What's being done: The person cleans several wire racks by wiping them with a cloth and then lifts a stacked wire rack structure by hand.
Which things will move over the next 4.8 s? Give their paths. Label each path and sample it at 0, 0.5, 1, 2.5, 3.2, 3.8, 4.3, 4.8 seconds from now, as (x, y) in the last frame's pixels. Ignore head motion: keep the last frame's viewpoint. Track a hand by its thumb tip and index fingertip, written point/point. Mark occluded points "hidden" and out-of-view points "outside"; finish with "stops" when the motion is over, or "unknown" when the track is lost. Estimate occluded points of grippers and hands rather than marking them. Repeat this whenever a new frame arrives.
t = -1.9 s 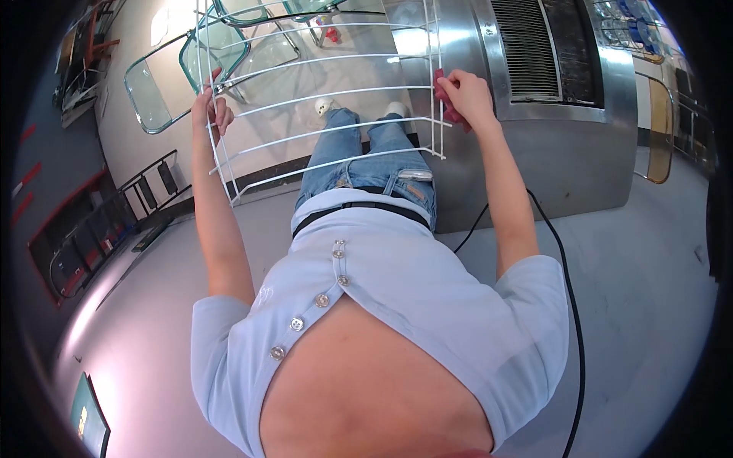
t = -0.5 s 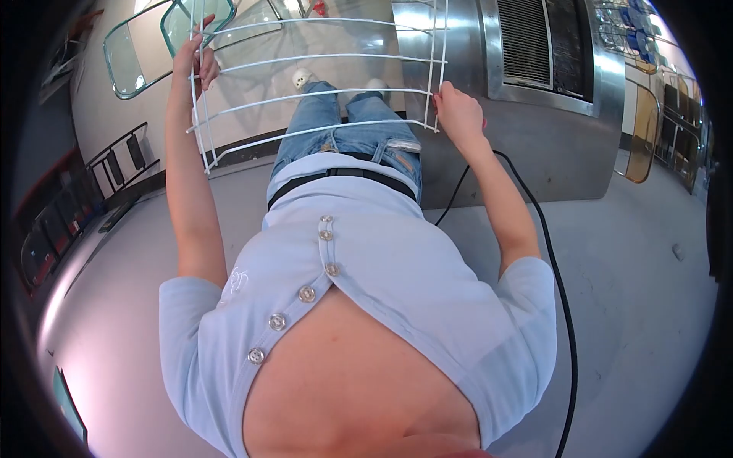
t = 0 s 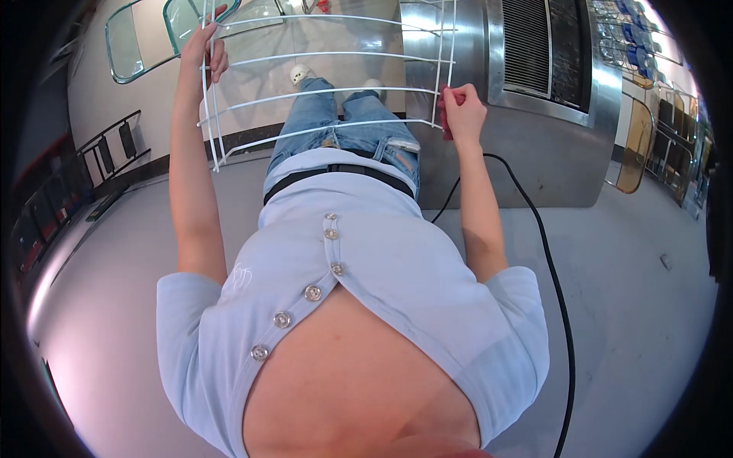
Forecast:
white wire rack: (330, 40) (334, 37) hidden (315, 6) outside (296, 0) outside outside
dark red cloth: (448, 112) (456, 127) (452, 149) (436, 33) (438, 29) (458, 14) outside outside
right hand: (455, 88)/(460, 95) (459, 113)/(468, 113) (443, 125)/(450, 131) (430, 24)/(435, 21) (432, 14)/(434, 10) outside/(454, 3) outside outside

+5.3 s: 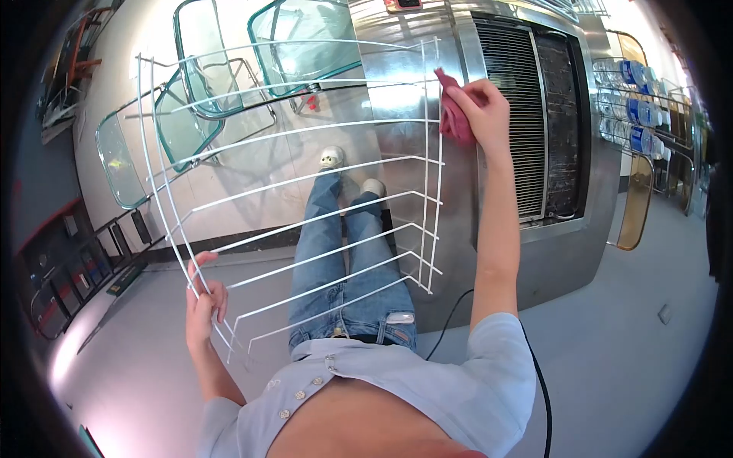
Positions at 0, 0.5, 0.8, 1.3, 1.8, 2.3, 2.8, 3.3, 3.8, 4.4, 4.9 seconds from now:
dark red cloth: (455, 112) (446, 136) (445, 123) (440, 125) (496, 109) (454, 79) (452, 63) (442, 69) (451, 90) (453, 91) (442, 77)
left hand: (212, 293)/(209, 255) (211, 295)/(209, 256) (213, 309)/(214, 267) (211, 299)/(210, 264) (213, 296)/(216, 256) (215, 298)/(217, 259) (218, 304)/(219, 268) (219, 305)/(222, 270) (203, 284)/(217, 266) (129, 152)/(165, 116) (152, 189)/(168, 177)
right hand: (450, 93)/(458, 95) (433, 115)/(446, 121) (432, 114)/(449, 115) (432, 101)/(448, 108) (478, 87)/(487, 86) (455, 71)/(466, 78) (437, 39)/(447, 39) (430, 47)/(443, 50) (428, 70)/(441, 71) (437, 70)/(448, 69) (433, 48)/(448, 54)

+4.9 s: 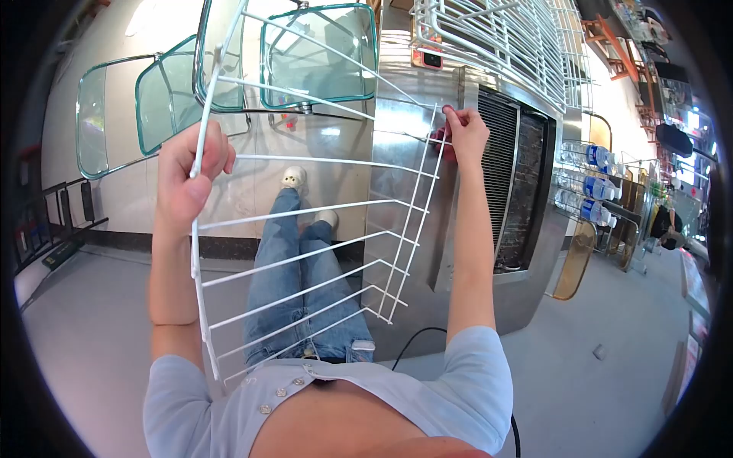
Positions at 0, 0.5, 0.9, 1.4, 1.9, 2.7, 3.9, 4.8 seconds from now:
white wire rack: (321, 206) (305, 212) (304, 211) (309, 218) (309, 221) (304, 233) (295, 241) (303, 228)
dark red cloth: (443, 139) (433, 128) (441, 121) (461, 131) (451, 147) (423, 178) (387, 281) (428, 146)
left hand: (203, 181)/(202, 169) (178, 184)/(198, 171) (186, 173)/(197, 171) (190, 184)/(201, 179) (199, 188)/(206, 183) (209, 206)/(219, 194) (197, 206)/(204, 198) (208, 207)/(212, 199)
right hand: (444, 112)/(454, 120) (453, 99)/(460, 111) (435, 96)/(445, 97) (430, 87)/(433, 87) (430, 115)/(433, 113) (438, 155)/(442, 157) (393, 256)/(393, 254) (426, 158)/(429, 158)

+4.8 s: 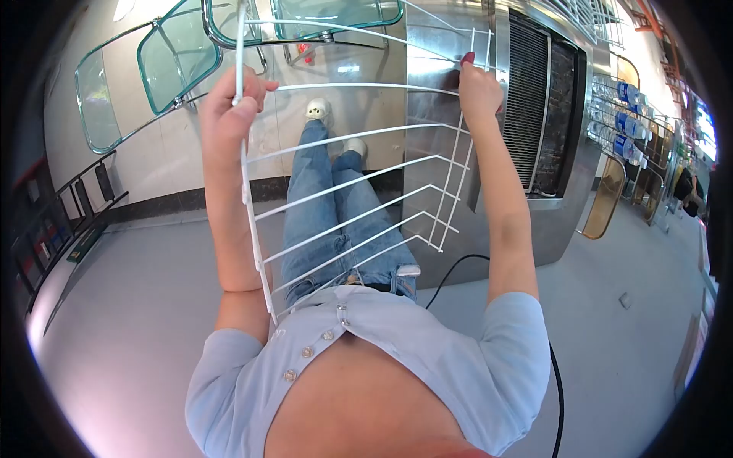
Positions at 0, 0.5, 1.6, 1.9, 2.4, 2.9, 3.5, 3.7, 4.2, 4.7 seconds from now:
white wire rack: (349, 137) (357, 141) (350, 144) (351, 153) (335, 144) (313, 171) (321, 186) (317, 180) (322, 187) (325, 188)
dark red cloth: (467, 62) (463, 150) (468, 119) (457, 154) (429, 271) (426, 97) (398, 140) (443, 148) (454, 168) (426, 201)
left hand: (250, 104)/(252, 101) (246, 101)/(251, 99) (242, 104)/(253, 103) (242, 98)/(251, 101) (195, 103)/(206, 110) (172, 104)/(185, 115) (178, 100)/(189, 114) (174, 103)/(186, 119) (168, 112)/(185, 125) (164, 106)/(178, 116)
right hand: (466, 73)/(468, 74) (451, 169)/(452, 149) (455, 130)/(459, 132) (446, 171)/(449, 173) (427, 240)/(429, 242) (417, 103)/(422, 107) (403, 114)/(401, 114) (468, 132)/(470, 128) (433, 169)/(434, 165) (438, 183)/(442, 183)

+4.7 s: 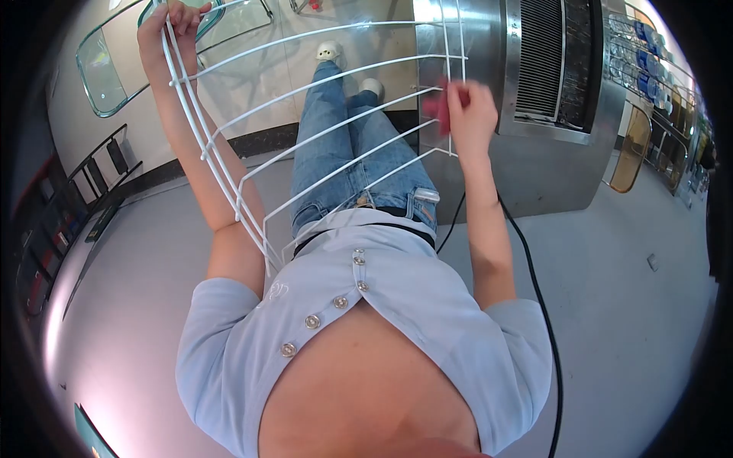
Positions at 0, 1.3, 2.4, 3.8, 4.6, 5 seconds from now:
white wire rack: (321, 82) (345, 51) (259, 127) (174, 186) (248, 34) (239, 31)
dark red cloth: (440, 108) (460, 90) (330, 165) outside (140, 144) (145, 117)
left hand: (153, 17)/(167, 27) (198, 11)/(219, 9) (290, 70)/outside (165, 216)/(214, 72) outside outside
right hand: (452, 88)/(456, 88) (468, 77)/(462, 70) (305, 105)/(320, 120) unknown

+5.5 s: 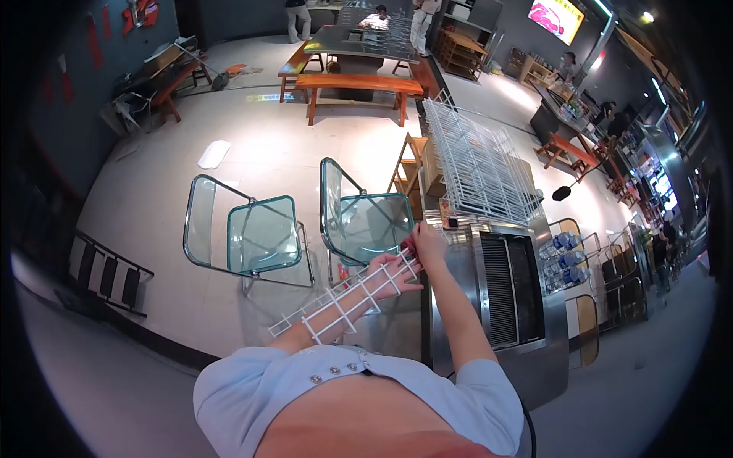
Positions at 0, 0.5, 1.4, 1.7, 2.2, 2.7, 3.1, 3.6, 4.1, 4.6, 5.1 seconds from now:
white wire rack: (349, 295) (344, 293) (341, 279) (339, 288) (339, 291) (325, 299) (298, 326) (291, 287) (345, 227) (348, 229) (352, 220)
dark red cloth: (409, 244) (405, 230) (325, 270) (387, 295) (392, 293) (365, 278) (333, 291) (348, 264) (385, 255) (418, 243) (426, 248)
left hand: (394, 255)/(414, 250) (368, 260)/(392, 247) (337, 240)/(370, 237) (338, 240)/(364, 235) (342, 258)/(355, 255) (341, 265)/(343, 271) (311, 284)/(316, 286) (207, 292)/(182, 287) (259, 280)/(269, 277) (266, 264)/(292, 257) (287, 269)/(313, 249)
right hand: (415, 225)/(421, 229) (412, 211)/(419, 219) (331, 271)/(343, 269) (402, 272)/(399, 277) (395, 261)/(392, 269) (339, 254)/(357, 281) (313, 279)/(323, 294) (345, 230)/(346, 241) (404, 244)/(401, 239) (443, 242)/(438, 224) (460, 223)/(438, 218)

